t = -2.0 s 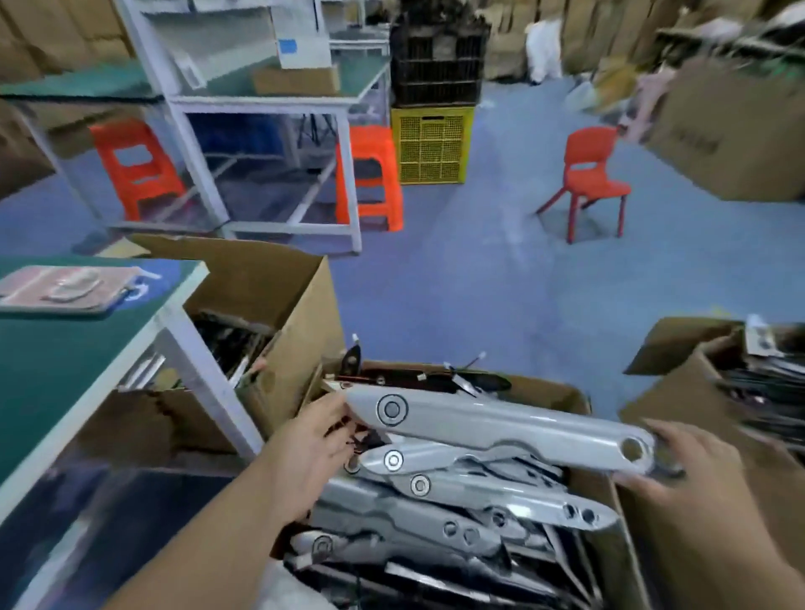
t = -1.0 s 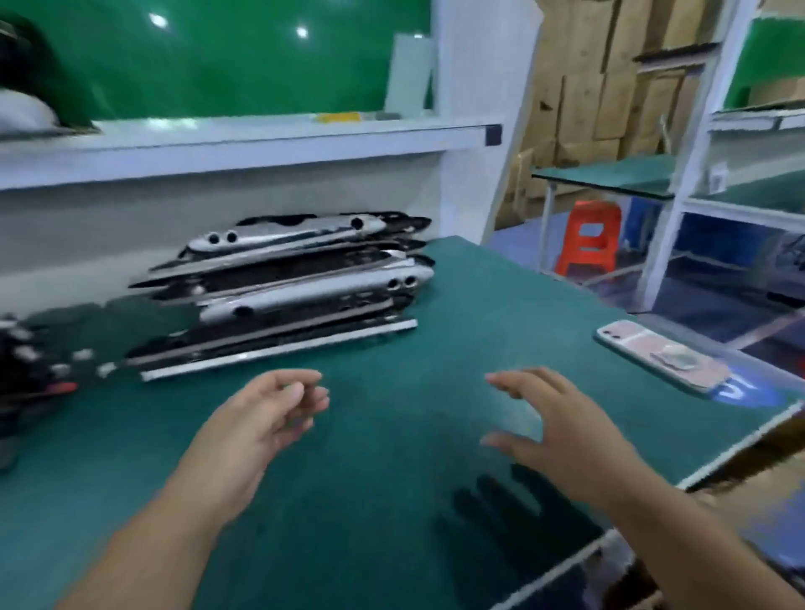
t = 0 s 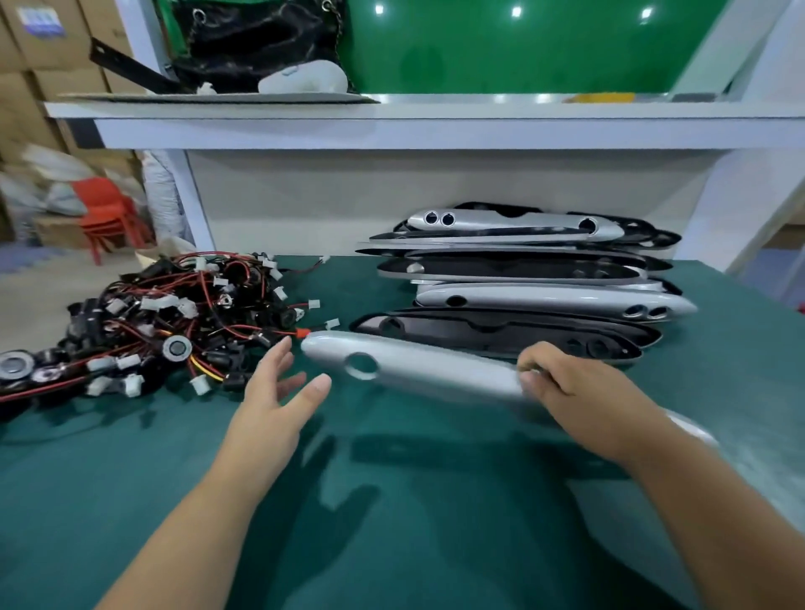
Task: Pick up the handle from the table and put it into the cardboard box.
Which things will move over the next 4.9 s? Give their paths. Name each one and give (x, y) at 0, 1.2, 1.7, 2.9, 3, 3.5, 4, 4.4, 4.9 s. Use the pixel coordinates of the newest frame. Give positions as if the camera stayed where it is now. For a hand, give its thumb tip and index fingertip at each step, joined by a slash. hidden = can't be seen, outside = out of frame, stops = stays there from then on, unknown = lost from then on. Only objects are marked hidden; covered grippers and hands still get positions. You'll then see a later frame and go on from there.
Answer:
silver handle shell: (491, 381) (536, 438) (546, 429) (510, 454) (511, 439) (497, 439) (583, 493) (601, 494) (628, 512)
round button switch with yellow wires: hidden hidden (252, 391) (326, 425) (352, 389) (357, 380) (415, 408) (425, 423) (434, 434)
left hand: (328, 373)/(300, 335) (242, 397)/(234, 401) (240, 360)/(267, 356) (306, 348)/(311, 364) (317, 350)/(312, 347) (333, 359)/(333, 356) (402, 399)/(400, 388) (407, 425)/(413, 407) (415, 426)/(418, 430)
right hand: (523, 369)/(526, 380) (562, 493)/(586, 428) (565, 479)/(595, 422) (538, 505)/(572, 430) (547, 503)/(581, 427) (513, 503)/(529, 401) (387, 434)/(413, 381) (419, 436)/(390, 383) (438, 425)/(455, 417)

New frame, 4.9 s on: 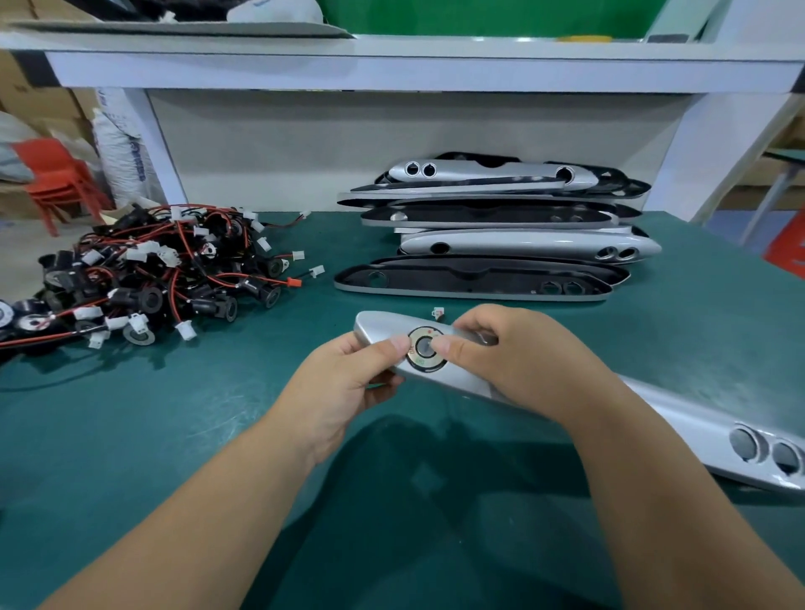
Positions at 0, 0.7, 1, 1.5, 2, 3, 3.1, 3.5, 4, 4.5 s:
silver handle shell: (597, 396) (599, 407) (598, 405) (603, 408) (594, 405) (608, 414) (612, 417) (605, 415) (582, 411) (609, 425)
round button switch with yellow wires: (426, 348) (423, 376) (422, 378) (425, 382) (427, 376) (435, 377) (434, 375) (436, 372) (424, 376) (422, 385)
left hand: (408, 343)/(411, 346) (416, 380)/(398, 354) (416, 381)/(398, 359) (420, 386)/(400, 366) (397, 354)/(401, 360) (403, 351)/(404, 359) (403, 348)/(404, 357) (404, 346)/(404, 356) (416, 358)/(399, 353) (420, 378)/(394, 360)
right hand: (431, 336)/(445, 336) (417, 359)/(445, 367) (415, 359)/(446, 370) (418, 359)/(452, 371) (399, 387)/(453, 372) (405, 403)/(448, 378) (406, 398)/(446, 375) (396, 389)/(461, 379) (474, 428)/(480, 372) (460, 431)/(484, 370)

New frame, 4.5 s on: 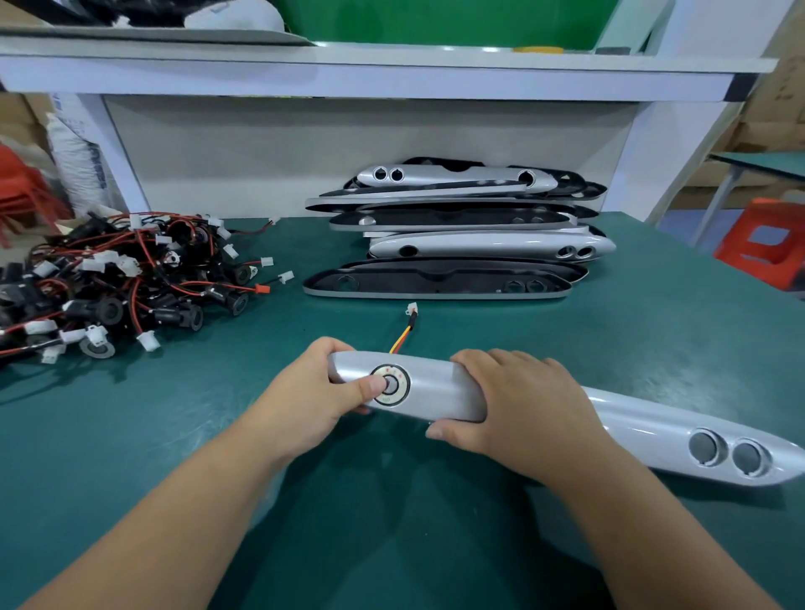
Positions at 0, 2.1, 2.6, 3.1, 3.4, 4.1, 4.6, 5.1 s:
silver handle shell: (438, 284) (438, 284) (438, 284) (438, 284) (438, 284) (445, 305) (408, 377) (415, 356)
round button switch with yellow wires: (389, 384) outside outside hidden hidden hidden hidden hidden
left hand: (386, 377)/(361, 361) outside outside (775, 465)/outside (330, 368)/(357, 353) (261, 340)/(255, 315) (263, 329)/(229, 314) (115, 364)/(95, 316)

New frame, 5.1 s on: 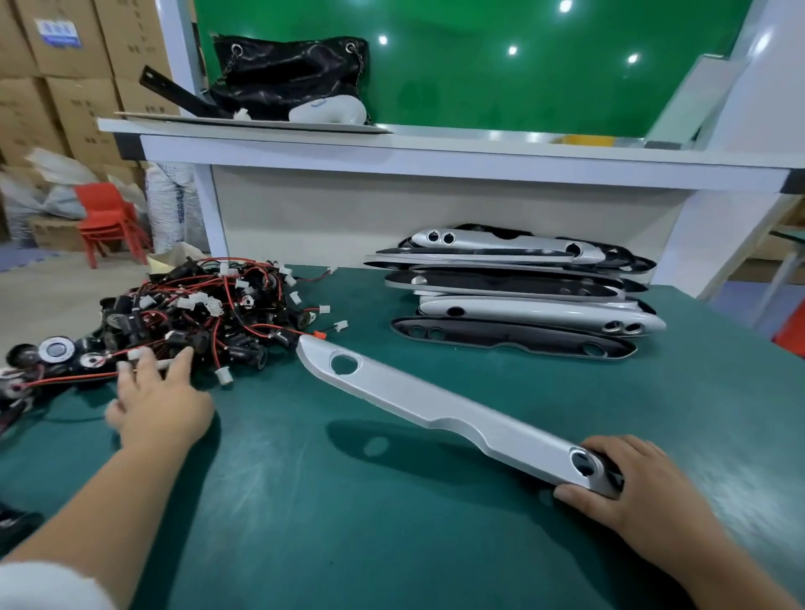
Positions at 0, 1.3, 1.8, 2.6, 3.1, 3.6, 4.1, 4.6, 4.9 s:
silver handle shell: (459, 418) (507, 358) (503, 367) (480, 376) (477, 391) (546, 416) (617, 447) (608, 443) (612, 443)
round button switch with red wires: hidden (178, 440) (215, 403) (307, 313) (352, 334) (440, 381) (479, 408) (474, 404) (480, 407)
left hand: (193, 393)/(183, 348) (158, 471)/(182, 430) unknown
right hand: (559, 494)/(571, 453) (589, 447)/(612, 443) (584, 452)/(610, 439) (585, 461)/(618, 422) (574, 468)/(627, 416) (536, 438)/(562, 403) (478, 422)/(466, 386) (457, 424)/(474, 388) (475, 424)/(468, 397)

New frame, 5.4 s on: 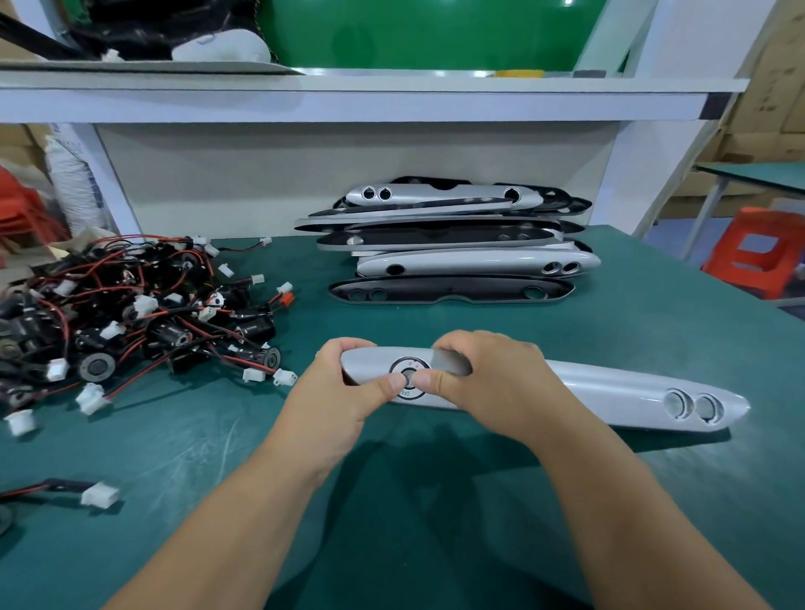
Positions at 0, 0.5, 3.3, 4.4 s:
round button switch with red wires: (410, 377) (408, 380) outside hidden
left hand: (405, 375)/(380, 349) (411, 386)/(380, 353) outside (320, 365)/(331, 356)

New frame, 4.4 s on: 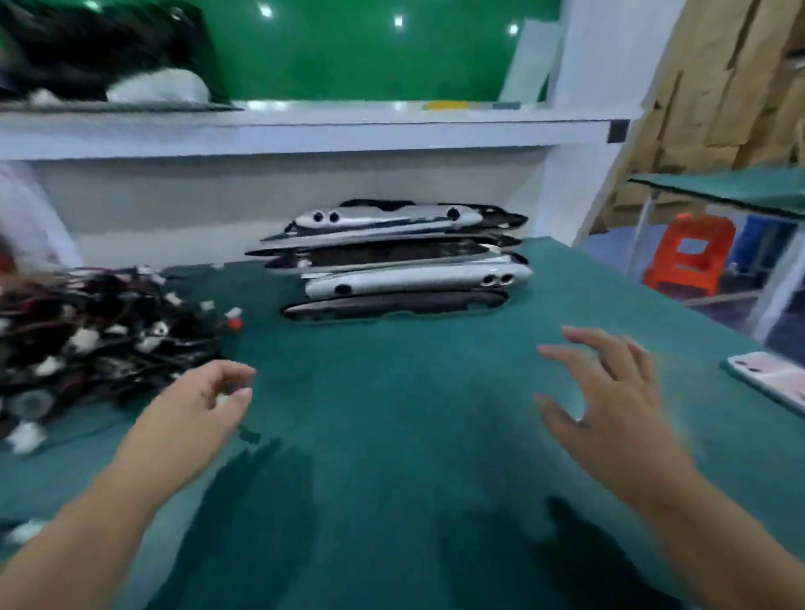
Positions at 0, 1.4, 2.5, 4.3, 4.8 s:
silver handle shell: (396, 306) (483, 288) (444, 378) (458, 374) (435, 395)
left hand: (251, 386)/(261, 377) (362, 418)/(361, 371) (98, 388)/(103, 351) unknown
right hand: (537, 391)/(542, 354) (453, 332)/(420, 333) (469, 435)/(501, 384) (477, 420)/(514, 378) (460, 441)/(491, 385)

